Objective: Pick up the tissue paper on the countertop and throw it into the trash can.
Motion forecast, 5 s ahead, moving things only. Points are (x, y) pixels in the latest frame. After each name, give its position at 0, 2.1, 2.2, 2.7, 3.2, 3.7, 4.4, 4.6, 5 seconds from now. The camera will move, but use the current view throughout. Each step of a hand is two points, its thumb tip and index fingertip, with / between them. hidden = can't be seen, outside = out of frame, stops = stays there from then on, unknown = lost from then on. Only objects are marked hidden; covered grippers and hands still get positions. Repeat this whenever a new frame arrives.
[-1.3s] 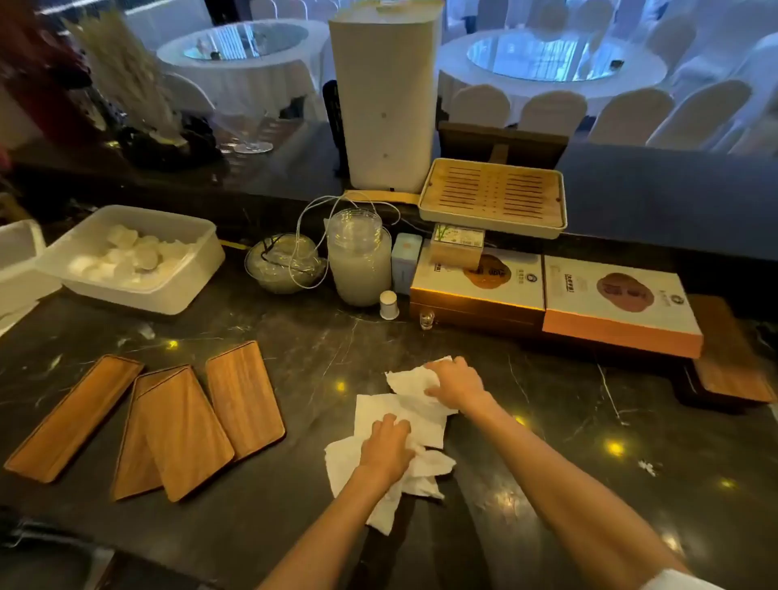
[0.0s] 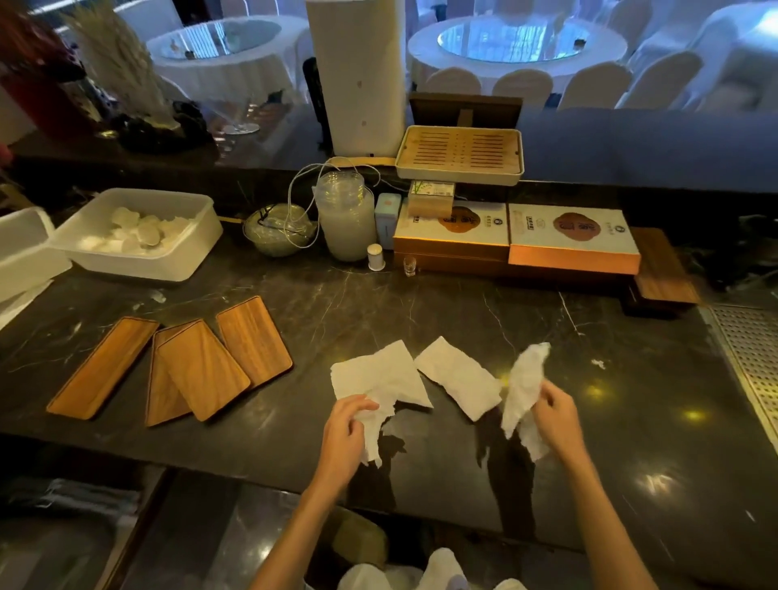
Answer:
white tissue paper: (371, 428) hidden (319, 578) (319, 578) hidden hidden hidden hidden hidden
white tissue paper: (525, 392) hidden (339, 555) (339, 555) hidden hidden hidden hidden hidden
wide white tissue paper: (382, 375) (382, 375) (382, 375) (382, 375) (382, 375) (382, 375) (381, 399) (372, 420) (305, 457)
narrow white tissue paper: (459, 377) (459, 377) (459, 377) (459, 377) (459, 377) (459, 377) (446, 373) (439, 393) (381, 419)

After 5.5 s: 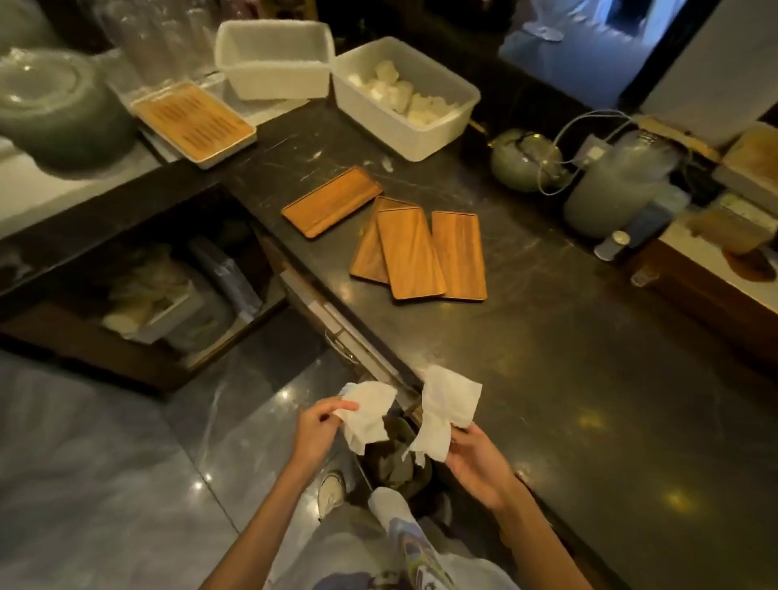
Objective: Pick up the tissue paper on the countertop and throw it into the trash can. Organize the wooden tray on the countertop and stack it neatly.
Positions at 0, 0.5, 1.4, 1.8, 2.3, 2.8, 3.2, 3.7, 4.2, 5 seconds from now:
wide white tissue paper: (365, 411) (345, 459) (383, 449) (391, 456) (391, 456) (391, 456) (391, 456) hidden hidden hidden
narrow white tissue paper: (444, 408) (384, 463) (407, 458) (399, 458) (399, 458) (399, 458) (399, 458) hidden hidden hidden
wooden tray with diagonal grain: (410, 252) (410, 252) (410, 252) (410, 252) (410, 252) (410, 252) (410, 252) (410, 248) (428, 261) (569, 412)
left hand: (342, 418)/(359, 410) (330, 464)/(334, 463) (392, 458)/(382, 448) (367, 468)/(370, 462) (298, 468)/(302, 452) (344, 404)/(353, 391) (392, 305)/(399, 301) (410, 203)/(413, 204) (414, 204)/(418, 207) (524, 360)/(525, 357)
right hand: (445, 431)/(438, 406) (375, 458)/(376, 465) (406, 467)/(408, 467) (395, 474)/(392, 471) (339, 471)/(348, 456) (420, 443)/(417, 428) (494, 393)/(490, 380) (434, 288)/(425, 303) (448, 297)/(440, 299) (627, 461)/(630, 461)

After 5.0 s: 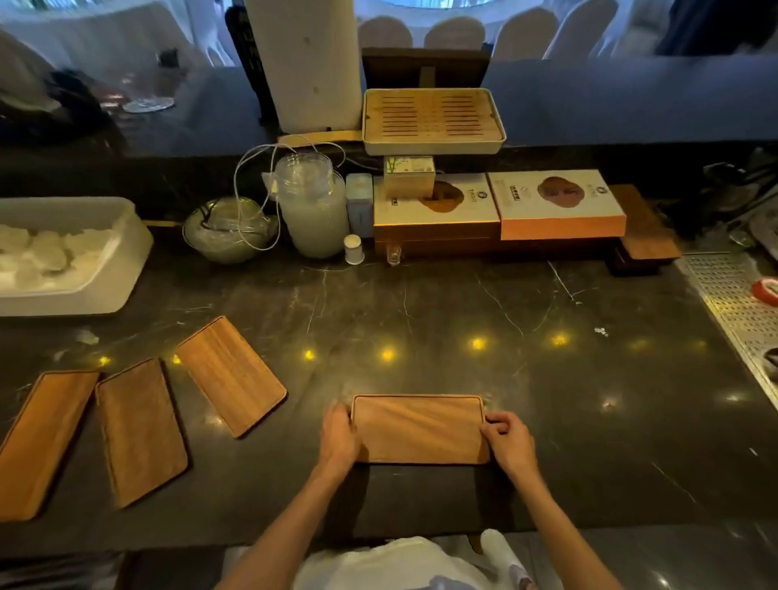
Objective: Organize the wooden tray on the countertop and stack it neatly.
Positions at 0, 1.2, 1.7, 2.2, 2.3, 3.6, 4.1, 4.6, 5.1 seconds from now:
wooden tray with diagonal grain: (421, 429) (416, 446) (416, 446) (416, 446) (416, 446) hidden hidden hidden hidden
wooden tray: (231, 375) (224, 374) (254, 385) (410, 423) (414, 427) (410, 439) stops
dark wooden tray: (141, 431) (141, 431) (141, 431) (141, 431) (141, 431) (141, 431) (141, 431) (169, 429) (380, 410)
left hand: (354, 424)/(354, 418) (181, 329)/(190, 327) (189, 361)/(199, 352) (342, 427)/(342, 421) (348, 434)/(345, 427) (273, 420)/(278, 416) (78, 465)/(69, 462) (138, 470)/(139, 448) (321, 399)/(328, 388)
right hand: (483, 428)/(486, 424) (268, 408)/(274, 408) (309, 405)/(320, 402) (480, 418)/(474, 403) (483, 417)/(476, 402) (452, 405)/(454, 388) (200, 434)/(207, 426) (193, 453)/(194, 452) (437, 406)/(432, 399)

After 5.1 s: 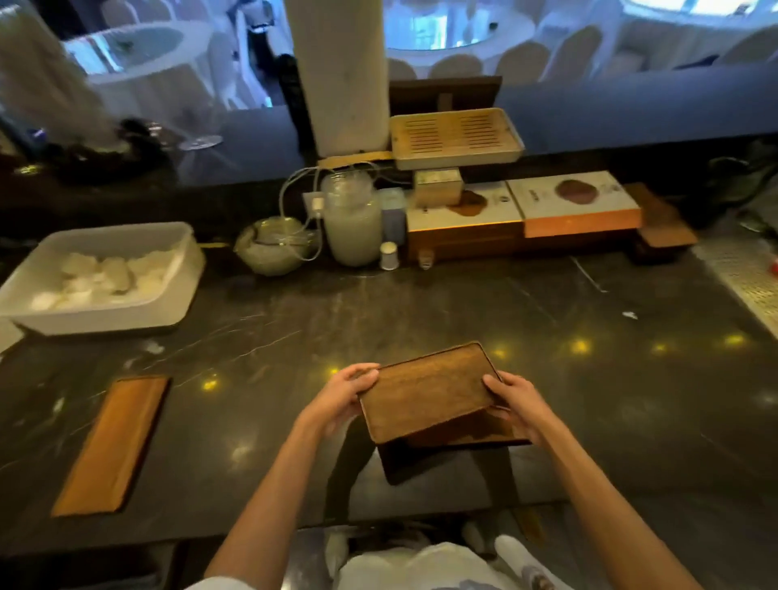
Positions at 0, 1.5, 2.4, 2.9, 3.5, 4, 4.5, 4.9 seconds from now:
dark wooden tray: (430, 391) (472, 410) (451, 419) (451, 419) (451, 419) (451, 419) (451, 419) (455, 412)
reddish wooden tray: (112, 444) (112, 444) (112, 444) (112, 444) (146, 448) (334, 368) (460, 406) (464, 412)
left hand: (380, 378)/(383, 371) (417, 411)/(413, 396) (369, 409)/(367, 403) (90, 458)/(94, 455) (86, 506)/(90, 498) (267, 390)/(265, 377) (397, 396)/(393, 384) (408, 407)/(402, 393)
right hand: (485, 381)/(478, 377) (520, 425)/(515, 402) (494, 397)/(502, 376) (156, 390)/(163, 385) (163, 394)/(171, 373) (383, 339)/(380, 330) (526, 397)/(524, 387) (531, 401)/(528, 388)

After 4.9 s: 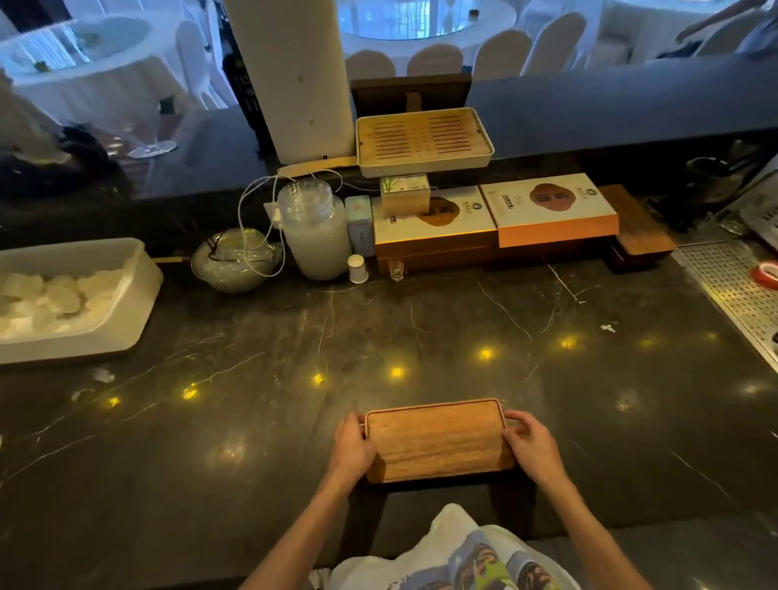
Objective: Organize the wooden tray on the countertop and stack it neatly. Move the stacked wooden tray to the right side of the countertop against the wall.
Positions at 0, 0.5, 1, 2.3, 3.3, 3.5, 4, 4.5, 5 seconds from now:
wooden tray with diagonal grain: hidden hidden (433, 413) (413, 426) (555, 400) (569, 395) (566, 370) hidden hidden
wooden tray: hidden hidden (433, 419) (414, 432) (556, 408) (570, 404) (567, 377) hidden hidden
dark wooden tray: (423, 448) (429, 438) (434, 428) (414, 440) (560, 417) (577, 414) (578, 387) hidden hidden
reddish wooden tray: (438, 440) (439, 440) (434, 444) (424, 450) (549, 432) (563, 431) (565, 439) (701, 349) outside
left hand: (376, 439)/(370, 424) (381, 436)/(374, 425) (369, 450)/(359, 422) (381, 459)/(380, 430) (555, 443)/(530, 402) (577, 433)/(545, 398) (583, 426)/(545, 401) (771, 421)/(639, 375) outside
right hand: (507, 431)/(504, 415) (493, 428)/(503, 415) (494, 446)/(497, 414) (421, 459)/(424, 420) (554, 447)/(571, 391) (564, 439)/(580, 402) (567, 415)/(580, 394) outside/(722, 257) outside

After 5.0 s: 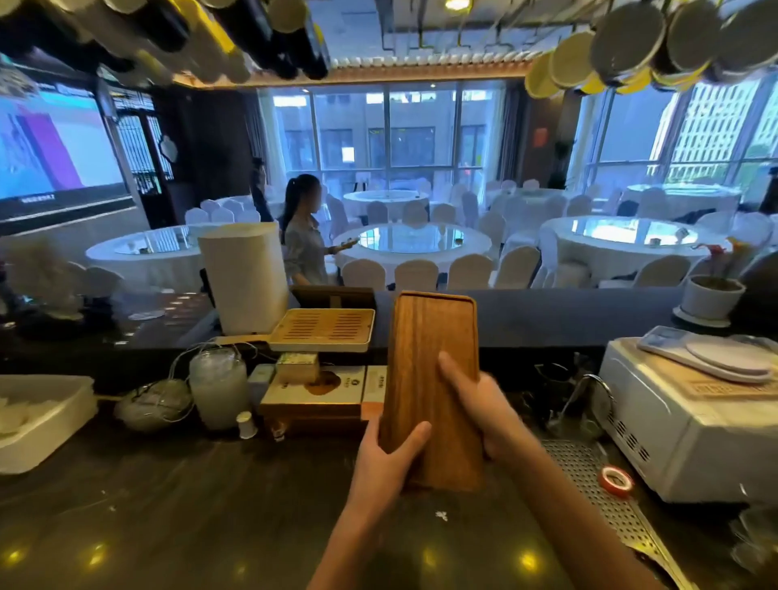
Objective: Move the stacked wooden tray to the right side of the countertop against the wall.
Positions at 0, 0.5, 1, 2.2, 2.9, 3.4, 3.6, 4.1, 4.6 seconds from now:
reddish wooden tray: (433, 389) (504, 389) (501, 411) (490, 394) (485, 390) stops
left hand: (429, 426)/(399, 399) (507, 409)/(483, 409) (504, 426)/(485, 435) (480, 421)/(492, 422) (465, 425)/(480, 431) (466, 423)/(483, 423) (467, 421)/(484, 425) (473, 418)/(463, 417) (486, 426)/(461, 412)
right hand: (434, 359)/(438, 366) (504, 395)/(500, 400) (500, 420)/(506, 433) (503, 395)/(491, 406) (492, 399)/(496, 402) (492, 399)/(495, 401) (492, 397)/(496, 400) (497, 426)/(508, 396) (496, 436)/(507, 392)

